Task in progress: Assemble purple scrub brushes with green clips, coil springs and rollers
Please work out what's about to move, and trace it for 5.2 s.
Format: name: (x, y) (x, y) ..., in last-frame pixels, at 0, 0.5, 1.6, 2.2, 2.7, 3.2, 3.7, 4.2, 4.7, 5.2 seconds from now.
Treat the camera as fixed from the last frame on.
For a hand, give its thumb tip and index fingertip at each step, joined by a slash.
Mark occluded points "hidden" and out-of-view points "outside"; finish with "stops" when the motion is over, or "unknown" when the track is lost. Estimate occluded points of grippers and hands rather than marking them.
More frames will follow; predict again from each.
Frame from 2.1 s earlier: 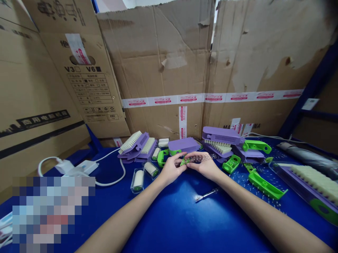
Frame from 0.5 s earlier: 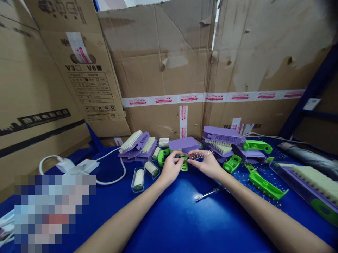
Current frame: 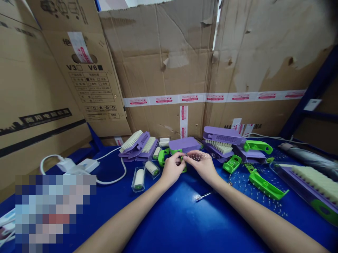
small green plastic clip: (184, 165) (184, 160) (182, 158) stops
metal coil spring: (202, 156) (201, 157) (196, 160) (195, 162) (197, 163) (196, 160) (199, 158) (200, 159) (199, 159) (197, 161)
left hand: (186, 161)/(187, 157) (185, 158)/(186, 152) (186, 162)/(184, 151) stops

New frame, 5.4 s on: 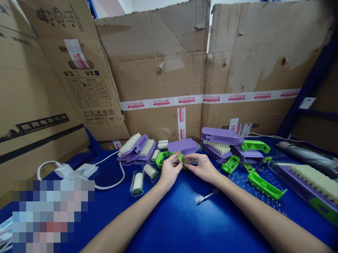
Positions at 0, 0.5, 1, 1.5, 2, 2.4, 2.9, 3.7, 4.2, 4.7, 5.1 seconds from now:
left hand: (186, 162)/(182, 151) (181, 156)/(181, 152) (181, 159)/(181, 152) (182, 160)/(182, 153) (183, 165)/(182, 152) (184, 162)/(182, 152) (183, 161)/(181, 152) (186, 166)/(186, 151) (189, 161)/(189, 153) (186, 161)/(188, 153) (186, 160)/(185, 154)
right hand: (186, 163)/(183, 161) (183, 165)/(182, 162) (184, 164)/(183, 162) (185, 165)/(183, 161) (185, 164)/(182, 162) (186, 163)/(183, 163) (185, 166)/(182, 168) (184, 165)/(182, 164) (185, 162)/(183, 160) stops

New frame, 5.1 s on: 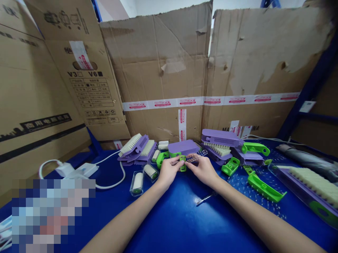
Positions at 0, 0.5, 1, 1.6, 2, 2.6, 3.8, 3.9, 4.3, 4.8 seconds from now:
small green plastic clip: (183, 164) (183, 162) (183, 164) (184, 167) (185, 168) (187, 171) (187, 170) (186, 170) (185, 168) (184, 166)
left hand: (186, 161)/(185, 155) (185, 165)/(182, 153) (184, 165)/(184, 155) (183, 168)/(184, 153) (183, 169)/(185, 156) (188, 172)/(189, 159) (186, 171)/(187, 160) (185, 170)/(187, 160) (184, 168)/(185, 157) (183, 167)/(185, 156)
right hand: (186, 162)/(183, 161) (185, 164)/(182, 164) (185, 164)/(182, 163) (185, 166)/(183, 164) (186, 167)/(184, 167) (188, 172)/(188, 170) (187, 171)/(187, 167) (187, 171)/(186, 167) (186, 168)/(186, 167) (185, 167)/(184, 163)

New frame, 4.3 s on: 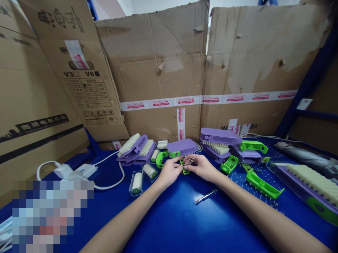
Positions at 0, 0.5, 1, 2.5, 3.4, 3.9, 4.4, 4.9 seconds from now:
small green plastic clip: (184, 167) (183, 166) (185, 170) (183, 175) (182, 179) (181, 178) (184, 176) (183, 174)
metal coil spring: (192, 157) (191, 154) (191, 155) (195, 163) (195, 163) (193, 164) (191, 163) (193, 167)
left hand: (183, 168)/(184, 156) (181, 166)/(184, 155) (185, 169)/(188, 159) (185, 174)/(190, 172) (189, 180)/(191, 175) (187, 181)/(191, 175) (192, 178)/(192, 168) (187, 170)/(189, 163)
right hand: (184, 167)/(184, 166) (184, 166)/(182, 163) (185, 164)/(183, 164) (184, 174)/(183, 169) (185, 179)/(184, 172) (183, 179)/(184, 174) (185, 176)/(187, 174) (184, 169)/(180, 167)

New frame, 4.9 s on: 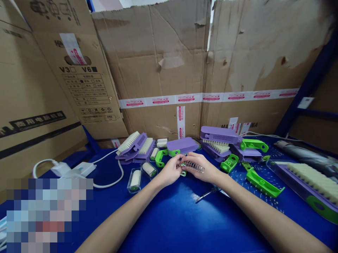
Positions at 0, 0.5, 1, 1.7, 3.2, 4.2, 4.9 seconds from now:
small green plastic clip: (183, 172) (182, 170) (182, 169) (181, 169) (180, 169) (183, 169) (183, 162)
metal coil spring: (193, 166) (194, 165) (195, 165) (194, 169) (192, 166) (192, 160) (177, 158)
left hand: (187, 168)/(189, 161) (187, 163)/(187, 155) (187, 161)/(187, 157) (188, 164)/(192, 160) (180, 173)/(191, 163) (184, 173)/(191, 159) (186, 166)/(186, 151)
right hand: (184, 167)/(180, 165) (183, 166)/(180, 164) (184, 167)/(182, 165) (184, 167)/(182, 163) (183, 170)/(180, 166) (184, 168)/(182, 166) (185, 163)/(185, 154)

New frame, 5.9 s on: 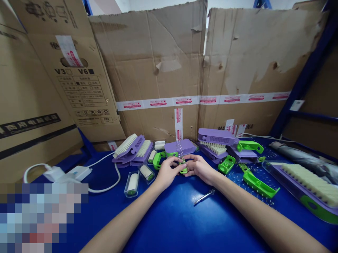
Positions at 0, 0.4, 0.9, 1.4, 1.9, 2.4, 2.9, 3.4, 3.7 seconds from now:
small green plastic clip: (183, 168) (183, 167) (182, 169) (181, 167) (186, 163) (187, 157) (195, 149) (199, 158) (204, 155)
metal coil spring: (180, 150) (185, 152) (177, 151) (173, 152) (176, 156) (183, 145) (189, 134) (193, 150) (191, 156)
left hand: (186, 165)/(183, 163) (185, 165)/(186, 159) (184, 164)/(181, 162) (183, 163)/(179, 159) (181, 157)/(174, 155) (181, 157)/(179, 159) (174, 162)/(171, 149) (179, 158)/(171, 144) (179, 157)/(175, 142)
right hand: (185, 167)/(183, 159) (186, 167)/(185, 160) (185, 167)/(184, 161) (184, 163)/(185, 159) (185, 155)/(184, 154) (188, 151)/(190, 152) (195, 145)/(196, 146) (198, 146)/(198, 150) (203, 145)/(198, 149)

